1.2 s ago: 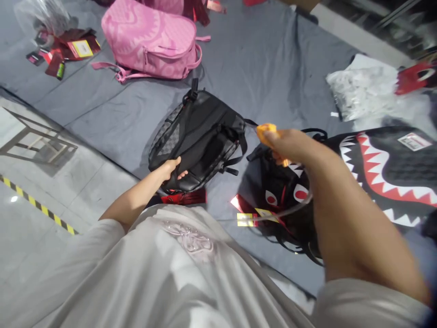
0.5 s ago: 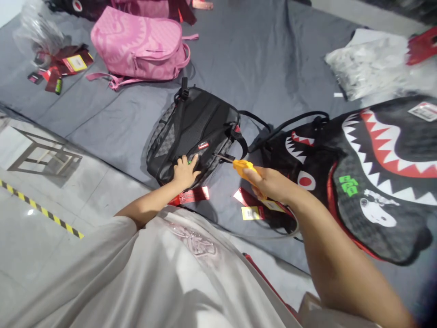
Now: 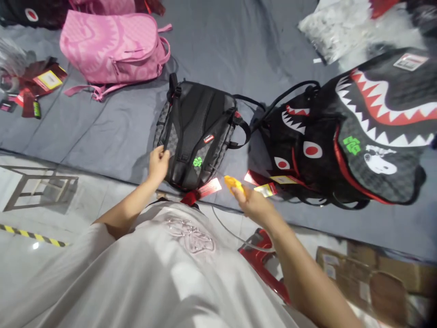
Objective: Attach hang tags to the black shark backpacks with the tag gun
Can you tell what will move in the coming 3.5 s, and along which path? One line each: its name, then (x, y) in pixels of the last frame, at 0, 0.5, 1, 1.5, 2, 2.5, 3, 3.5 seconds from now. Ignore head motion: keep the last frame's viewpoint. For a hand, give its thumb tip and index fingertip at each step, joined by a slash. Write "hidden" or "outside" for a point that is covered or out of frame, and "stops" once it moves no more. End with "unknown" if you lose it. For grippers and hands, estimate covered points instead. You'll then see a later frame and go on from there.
orange tag gun: (234, 186) (204, 195) (211, 190) (212, 189) (213, 191) (192, 219) (190, 199) (213, 191)
black checkered backpack with red tags: (197, 135) (192, 136) (196, 135) (198, 133) (197, 131) (195, 132) (198, 135) (212, 120)
left hand: (168, 152)/(167, 146) (171, 152)/(176, 156) (166, 150)/(177, 156) (169, 150)/(178, 154) (164, 146)/(177, 151) (168, 143)/(182, 152) (189, 183)/(203, 174) (213, 148)/(215, 133)
right hand: (232, 187)/(234, 194) (198, 195)/(204, 196) (208, 192)/(215, 192) (208, 193)/(214, 192) (208, 196)/(211, 197) (190, 219)/(193, 219) (189, 201)/(190, 194) (209, 194)/(207, 191)

